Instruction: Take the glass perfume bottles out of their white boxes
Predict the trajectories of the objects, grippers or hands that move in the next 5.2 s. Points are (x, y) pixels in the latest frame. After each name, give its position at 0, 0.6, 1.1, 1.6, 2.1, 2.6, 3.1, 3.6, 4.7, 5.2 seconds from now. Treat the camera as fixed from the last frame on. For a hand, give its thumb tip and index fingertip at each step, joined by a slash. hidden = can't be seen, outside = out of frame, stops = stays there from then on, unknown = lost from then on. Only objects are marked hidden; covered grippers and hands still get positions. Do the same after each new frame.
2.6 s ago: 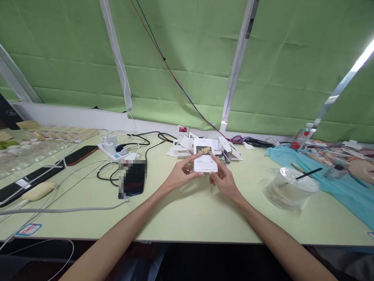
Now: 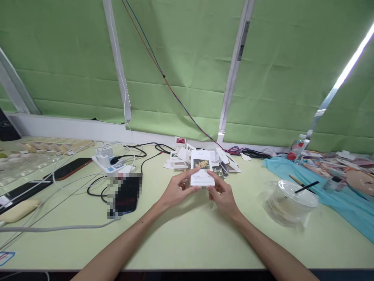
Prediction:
white perfume box with yellow flower picture: (202, 168) (202, 167) (203, 167) (205, 175) (206, 178) (202, 180) (173, 157) (170, 168) (173, 165) (171, 164)
left hand: (200, 186)/(199, 169) (199, 185)/(199, 169) (199, 187)/(189, 158) (199, 191)/(199, 169) (197, 187)/(199, 167) (204, 196)/(196, 165) (180, 164)/(167, 147) (178, 172)/(166, 157) (180, 172)/(162, 158) (181, 167)/(177, 166)
right hand: (208, 185)/(205, 172) (208, 184)/(205, 172) (211, 181)/(218, 163) (207, 187)/(208, 174) (200, 197)/(210, 166) (197, 201)/(203, 170) (201, 193)/(204, 171) (201, 190)/(198, 183) (200, 192)/(196, 193) (200, 191)/(197, 194)

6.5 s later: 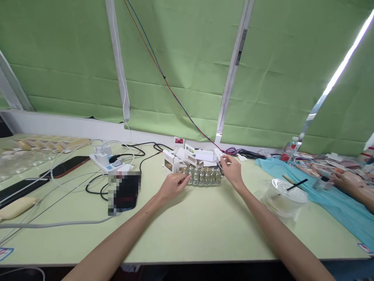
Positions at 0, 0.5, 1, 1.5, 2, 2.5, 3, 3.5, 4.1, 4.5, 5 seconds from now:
white perfume box with open flap: (205, 155) (205, 155) (204, 156) (205, 144) (195, 164) (194, 171) (198, 176) (195, 178) (202, 183) (204, 183) (205, 184)
left hand: (189, 176)/(181, 187) (189, 177)/(180, 187) (190, 177)/(181, 188) (192, 179)/(185, 190) (195, 183)/(190, 177) (199, 190)/(191, 168) (199, 192)/(191, 169) (200, 193)/(192, 166) (201, 197)/(198, 172) (202, 197)/(199, 173) (201, 198)/(202, 174)
right hand: (221, 159)/(219, 159) (217, 156)/(218, 152) (218, 155)/(215, 151) (223, 150)/(221, 148) (213, 173)/(214, 172) (205, 178)/(205, 178) (200, 183)/(199, 183) (200, 183)/(199, 183) (212, 175)/(203, 176) (213, 176)/(204, 175) (210, 182)/(204, 169)

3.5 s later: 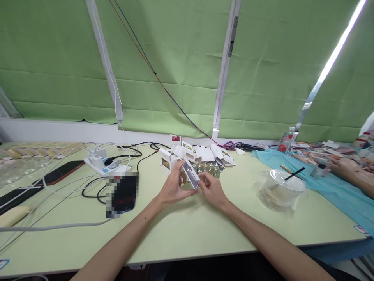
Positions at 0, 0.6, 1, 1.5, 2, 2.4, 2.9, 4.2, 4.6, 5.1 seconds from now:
white perfume box with open flap: (191, 175) (197, 179) (198, 179) (199, 181) (198, 182) (199, 181) (198, 181) (197, 178) (201, 180) (203, 182)
left hand: (198, 190)/(189, 163) (200, 193)/(195, 169) (200, 193)/(197, 170) (200, 194)/(199, 171) (200, 195)/(200, 170) (200, 195)/(201, 170) (200, 196)/(200, 169) (200, 194)/(197, 167) (198, 194)/(197, 162) (196, 195)/(199, 164)
right hand: (198, 180)/(197, 179) (209, 171)/(201, 173) (210, 172)/(201, 171) (207, 178)/(201, 165) (204, 181)/(199, 164) (205, 180)/(199, 165) (207, 179)/(198, 167) (194, 196)/(198, 165) (193, 195)/(198, 168) (197, 190)/(197, 173)

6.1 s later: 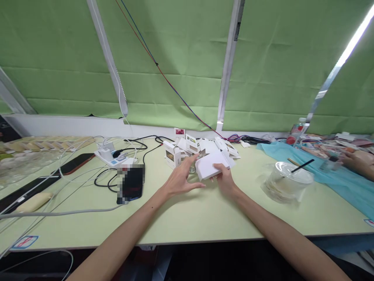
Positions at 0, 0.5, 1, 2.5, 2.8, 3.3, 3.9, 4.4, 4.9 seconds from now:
left hand: (205, 185)/(200, 154) (203, 179)/(199, 157) (202, 179)/(198, 169) (203, 179)/(198, 168) (203, 179)/(198, 166) (203, 178)/(198, 165) (203, 179)/(198, 166) (203, 179)/(198, 166) (204, 180)/(200, 160)

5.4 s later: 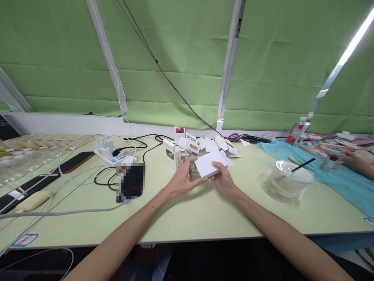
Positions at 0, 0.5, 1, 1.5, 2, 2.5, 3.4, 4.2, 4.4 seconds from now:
white perfume box with open flap: (210, 163) (210, 163) (200, 151) (204, 154) (204, 155) (205, 153) stops
left hand: (206, 179)/(198, 160) (205, 178)/(198, 162) (188, 156)/(194, 156) (187, 155)/(201, 161) (186, 154)/(201, 163) (185, 152)/(201, 160) (182, 156)/(179, 144) (176, 154)/(173, 151) (172, 153)/(169, 152)
right hand: (212, 161)/(210, 161) (213, 160)/(209, 159) (209, 163)/(207, 153) (208, 164)/(209, 156) (208, 162)/(209, 157) (210, 160)/(212, 155) stops

